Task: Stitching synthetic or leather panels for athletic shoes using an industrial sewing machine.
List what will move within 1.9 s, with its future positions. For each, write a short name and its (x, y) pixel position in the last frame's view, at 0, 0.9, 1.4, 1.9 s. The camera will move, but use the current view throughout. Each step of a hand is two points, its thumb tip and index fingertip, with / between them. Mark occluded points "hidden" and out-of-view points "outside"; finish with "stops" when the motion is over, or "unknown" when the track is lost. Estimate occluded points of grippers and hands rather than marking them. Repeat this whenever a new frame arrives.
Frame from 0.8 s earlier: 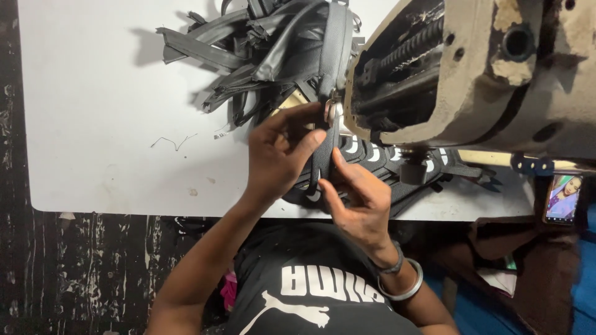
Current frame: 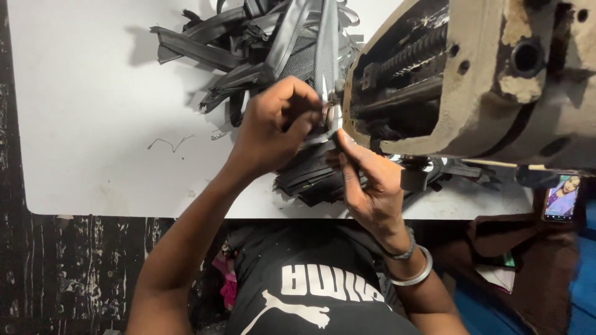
left hand: (316, 115)/(314, 110) (314, 122)/(321, 107) (314, 134)/(311, 115) (312, 120)/(314, 101)
right hand: (345, 157)/(340, 129) (366, 158)/(354, 133) (373, 159)/(376, 154) (458, 167)/(475, 154)

